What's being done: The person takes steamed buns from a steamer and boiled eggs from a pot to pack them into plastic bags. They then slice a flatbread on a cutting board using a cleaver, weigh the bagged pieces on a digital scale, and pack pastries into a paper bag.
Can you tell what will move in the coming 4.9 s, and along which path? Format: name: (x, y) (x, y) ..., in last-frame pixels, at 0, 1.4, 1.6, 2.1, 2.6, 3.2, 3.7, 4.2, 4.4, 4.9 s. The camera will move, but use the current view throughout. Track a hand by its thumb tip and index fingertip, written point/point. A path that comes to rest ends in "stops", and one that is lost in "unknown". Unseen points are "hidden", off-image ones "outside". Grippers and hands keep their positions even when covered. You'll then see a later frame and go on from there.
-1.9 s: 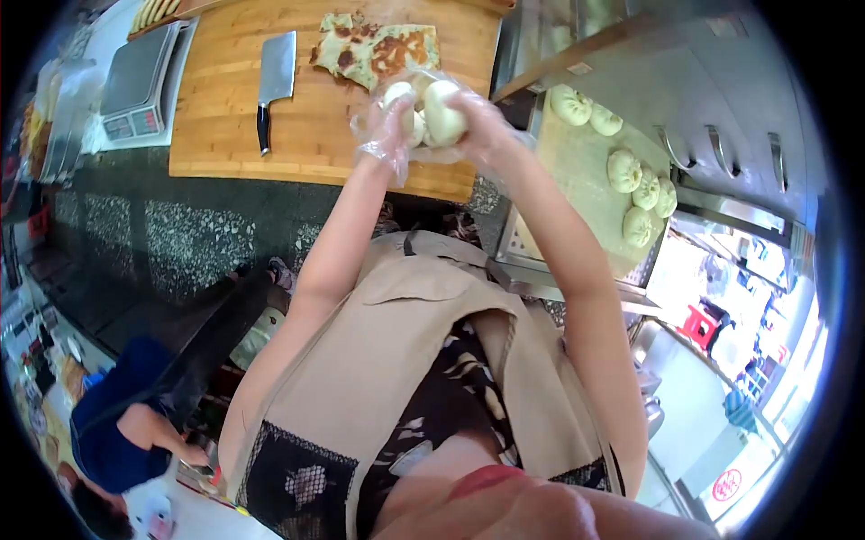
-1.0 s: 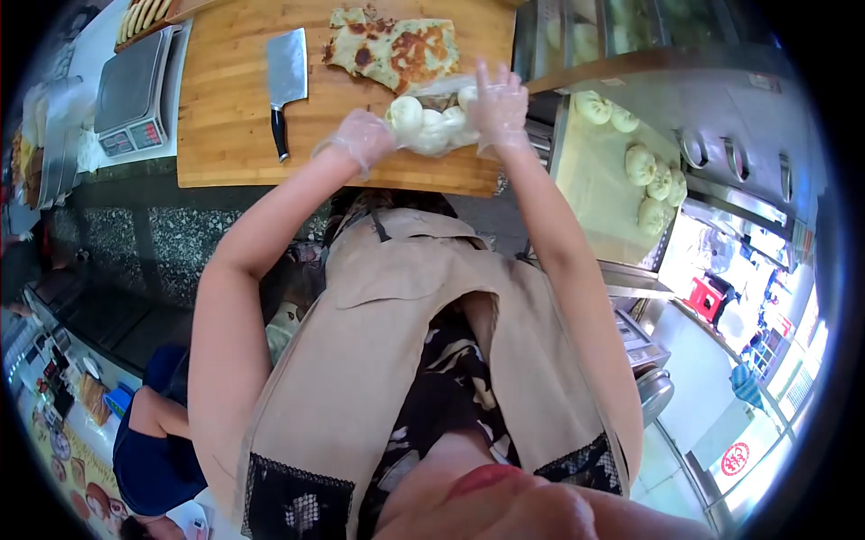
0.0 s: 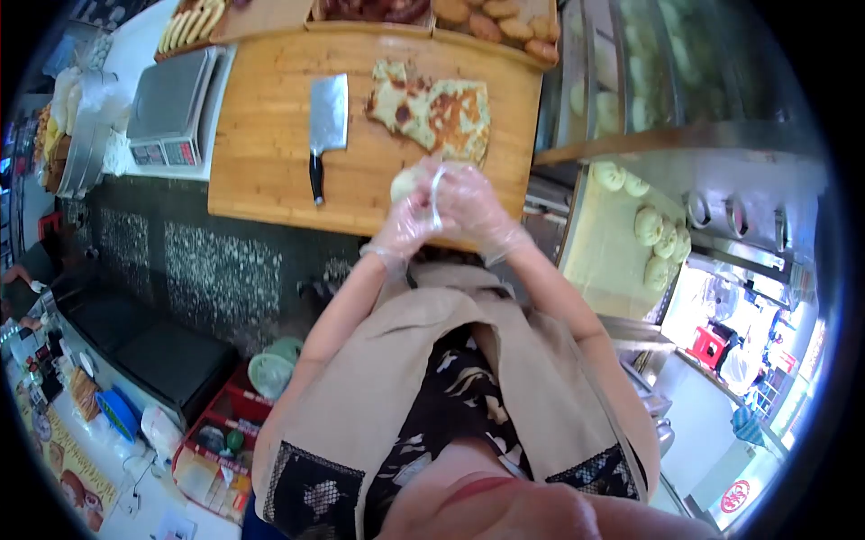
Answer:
plastic bag of white steamed buns: (422, 189) (440, 188) (442, 183) (428, 185) (260, 60) (254, 65) stops
cleaver with black handle: (327, 124) (327, 124) (327, 124) (327, 124) (327, 116) (412, 113) (414, 123) (411, 126) (413, 126) (380, 125)
large browned flatbread: (434, 115) (434, 115) (434, 115) (434, 115) (434, 115) (434, 115) (439, 114) (432, 128) (408, 135) (406, 135)
left hand: (449, 220)/(449, 195) (442, 192)/(445, 167) (436, 178)/(429, 154) (408, 175)/(404, 173) (247, 61)/(246, 62) (347, 87)/(333, 66) (392, 108)/(377, 100) (381, 134)/(369, 125) (356, 143)/(345, 131) (351, 141)/(341, 130)
right hand: (436, 202)/(425, 181) (603, 302)/(619, 287) (612, 330)/(630, 318) (643, 205)/(660, 209) (304, 165)/(322, 132) (394, 150)/(407, 142) (406, 157)/(415, 154) (404, 161)/(415, 161) (406, 162)/(415, 163) (376, 161)/(385, 166)

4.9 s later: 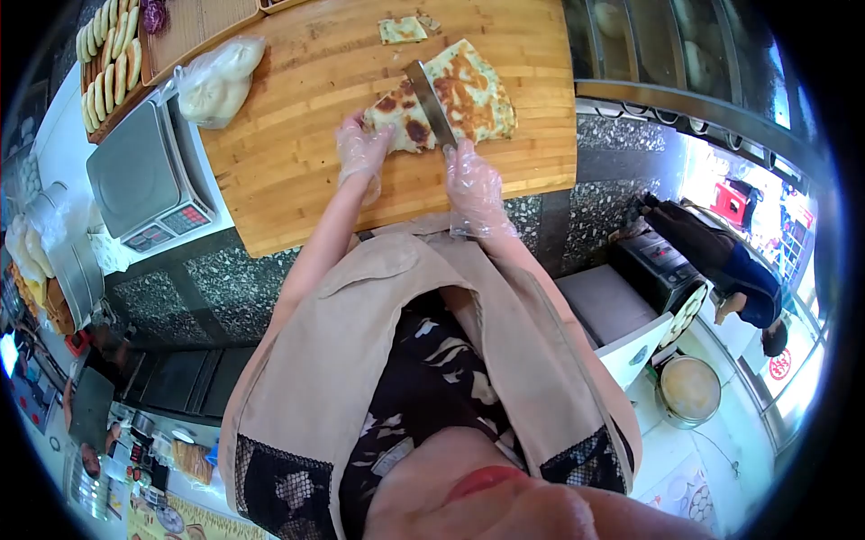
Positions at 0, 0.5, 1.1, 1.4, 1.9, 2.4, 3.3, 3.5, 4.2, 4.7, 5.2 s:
cleaver with black handle: (431, 105) (423, 93) (398, 49) (432, 116) (441, 76) (345, 73) (424, 106) (386, 113) (371, 75) (380, 88) (377, 102)
large browned flatbread: (450, 100) (453, 98) (464, 94) (507, 84) stops
small portion of flatbread: hidden hidden hidden (402, 122) (371, 106) (361, 101) (373, 105) (373, 109) (378, 100) (367, 109) (377, 103)
left hand: (392, 127)/(370, 115) (392, 128)/(365, 105) (392, 128)/(366, 105) (391, 130)/(366, 111) (356, 116)/(329, 107) (347, 121)/(333, 103) (370, 147)/(347, 86) (365, 139)/(334, 98) (356, 129)/(348, 104) (345, 137)/(328, 115) (343, 135)/(335, 121)
right hand: (450, 153)/(460, 154) (443, 137)/(449, 134) (418, 99)/(425, 93) (448, 155)/(455, 152) (447, 121)/(459, 120) (366, 115)/(372, 106) (424, 152)/(437, 154) (404, 160)/(411, 156) (387, 116)/(393, 114) (394, 144)/(398, 136) (378, 143)/(388, 137)

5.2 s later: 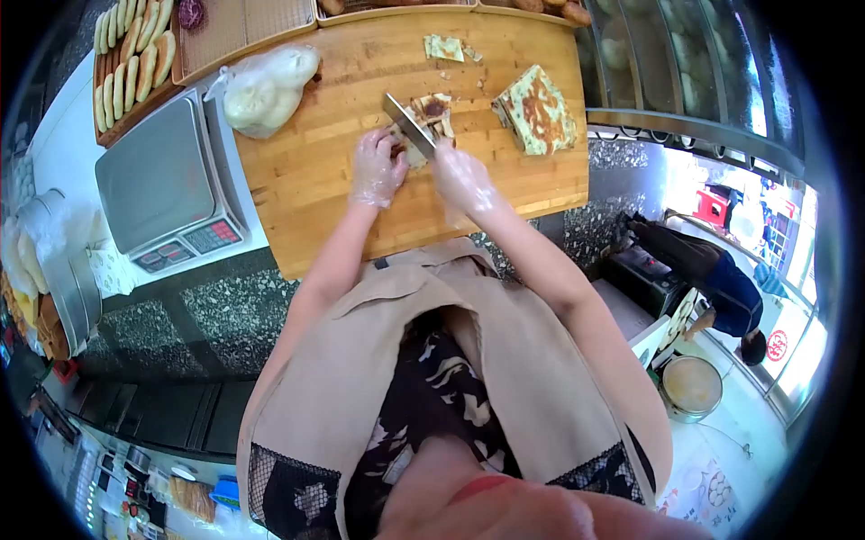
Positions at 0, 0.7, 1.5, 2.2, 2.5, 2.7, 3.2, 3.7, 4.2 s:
cleaver with black handle: (411, 127) (449, 119) (467, 113) stops
small portion of flatbread: (422, 127) (415, 123) (386, 126) (386, 126) (386, 126) (386, 126) (386, 126) (417, 98) hidden
clear plastic bag: hidden hidden (57, 252) (142, 238) (219, 263) (221, 292) (337, 217) (410, 126) (390, 169)
left hand: (400, 154)/(396, 140) (404, 171)/(391, 144) (34, 245)/(34, 246) (63, 270)/(45, 225) (199, 235)/(204, 232) (216, 310)/(217, 307) (287, 151)/(295, 146) (424, 87)/(410, 68) (382, 190)/(389, 180)
right hand: (438, 163)/(446, 158) (453, 175)/(461, 170) (311, 129)/(333, 113) (191, 255)/(173, 255) (259, 278)/(281, 241) (314, 229)/(351, 214) (394, 223)/(405, 201) (446, 90)/(442, 101) (401, 179)/(395, 153)

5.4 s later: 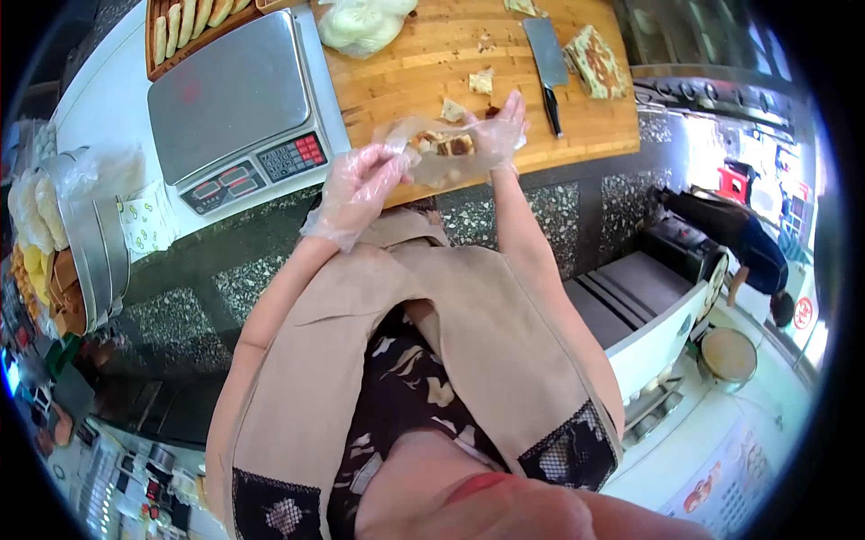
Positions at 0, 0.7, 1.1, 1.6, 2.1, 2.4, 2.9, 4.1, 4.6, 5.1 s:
small portion of flatbread: (445, 143) (436, 139) (388, 170) (227, 296) (196, 307) (172, 254) (185, 128) (138, 145) (144, 144) (181, 80)
clear plastic bag: (439, 150) (445, 141) (389, 173) (238, 293) (199, 305) (163, 252) (182, 135) (141, 149) (147, 130) (191, 90)
left hand: (404, 163)/(410, 163) (396, 142)/(402, 141) (354, 212)/(373, 211) (249, 334)/(260, 326) (185, 347)/(194, 338) (74, 296)/(83, 268) (130, 169)/(128, 159) (148, 160)/(91, 170) (105, 126)/(115, 94) (167, 123)/(176, 116)
right hand: (476, 110)/(522, 92) (477, 68)/(484, 80) (397, 153)/(403, 148) (303, 156)/(329, 118) (256, 227)/(268, 158) (215, 151)/(228, 138) (214, 69)/(229, 42) (144, 83)/(180, 11) (133, 112)/(126, 88) (196, 111)/(192, 106)

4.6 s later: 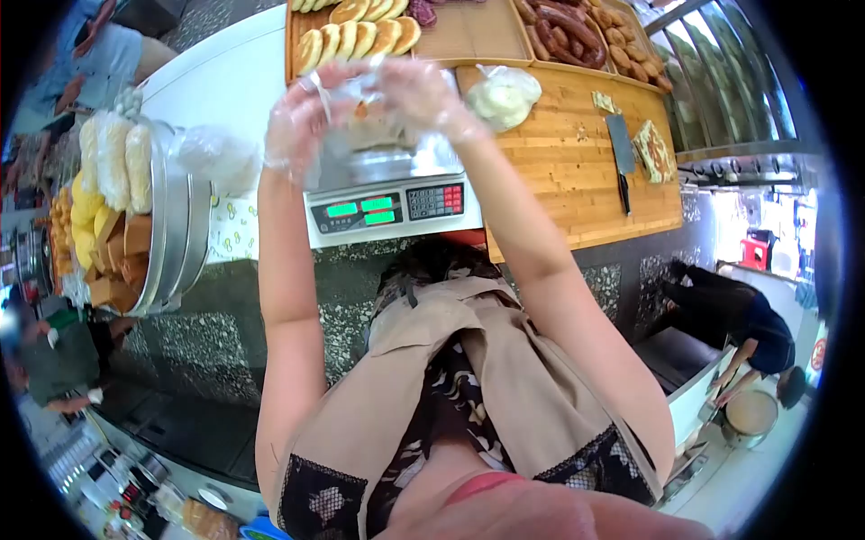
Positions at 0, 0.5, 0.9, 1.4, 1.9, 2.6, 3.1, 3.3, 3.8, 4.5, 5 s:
small portion of flatbread: (374, 128) (402, 100) (369, 131) (404, 160) (499, 154) (508, 152) stops
clear plastic bag: (372, 119) (396, 109) (376, 129) (409, 157) (501, 149) (511, 151) stops
white paper bag with green print: (234, 228) (234, 228) (234, 228) (234, 228) (258, 234) (598, 108) (635, 140) (649, 163) (646, 108) (575, 103) (566, 109)
round golden fried pastry: hidden hidden hidden hidden hidden hidden hidden hidden (671, 27) (651, 11) (651, 82)
left hand: (329, 90)/(337, 68) (372, 125)/(377, 123) (408, 143)/(406, 127) (266, 178)/(260, 179) (230, 228)/(227, 237) (582, 121)/(591, 119) (636, 152)/(633, 144) (658, 196)/(669, 187) (647, 115)/(652, 111) (580, 107)/(580, 102) (577, 113)/(579, 109)
right hand: (369, 94)/(360, 70) (412, 126)/(407, 121) (399, 127)/(382, 113) (425, 138)/(420, 128) (525, 138)/(521, 129) (621, 128)/(617, 119) (653, 159)/(640, 150) (670, 165)/(653, 166) (658, 93)/(647, 94) (642, 11)/(630, 3) (651, 74)/(631, 76)

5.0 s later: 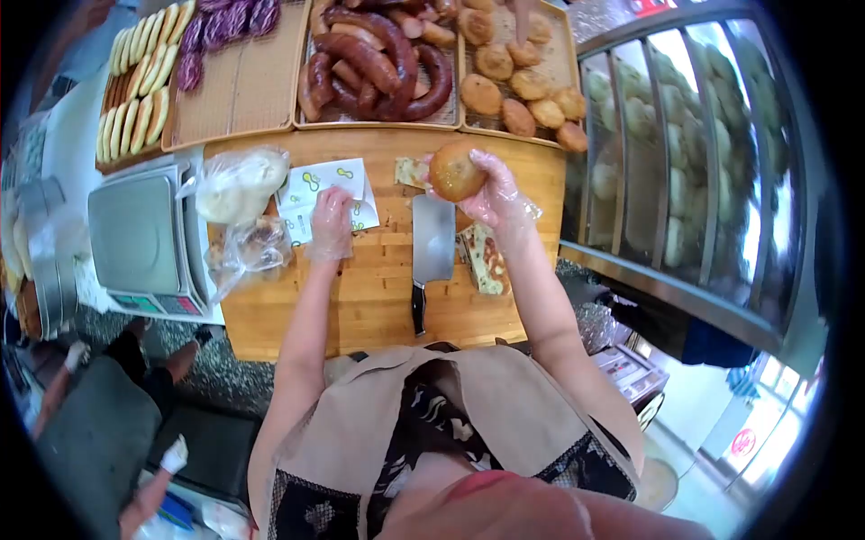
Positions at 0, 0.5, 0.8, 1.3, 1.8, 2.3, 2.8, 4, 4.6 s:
white paper bag with green print: (327, 198) (341, 193) (342, 192) (339, 198) (316, 208) (257, 323) (255, 417) (273, 334) hidden
round golden fried pastry: (457, 171) (567, 52) (561, 66) (561, 66) hidden hidden hidden hidden hidden
round golden fried pastry: (528, 85) (528, 85) (528, 85) (541, 125) (393, 179) (352, 232) hidden hidden hidden
left hand: (349, 201)/(349, 197) (349, 202)/(353, 194) (347, 202)/(351, 192) (350, 201)/(352, 194) (340, 200)/(339, 198) (315, 284)/(303, 280) (267, 395)/(265, 371) (48, 247)/(40, 240) (42, 223)/(33, 215)
right hand: (479, 148)/(446, 146) (556, 56)/(573, 44) (524, 107)/(539, 92) (575, 124)/(551, 112) (408, 180)/(390, 164) (308, 273)/(333, 247) (316, 412)/(317, 330) (304, 342)/(319, 306) (402, 437)/(418, 427)

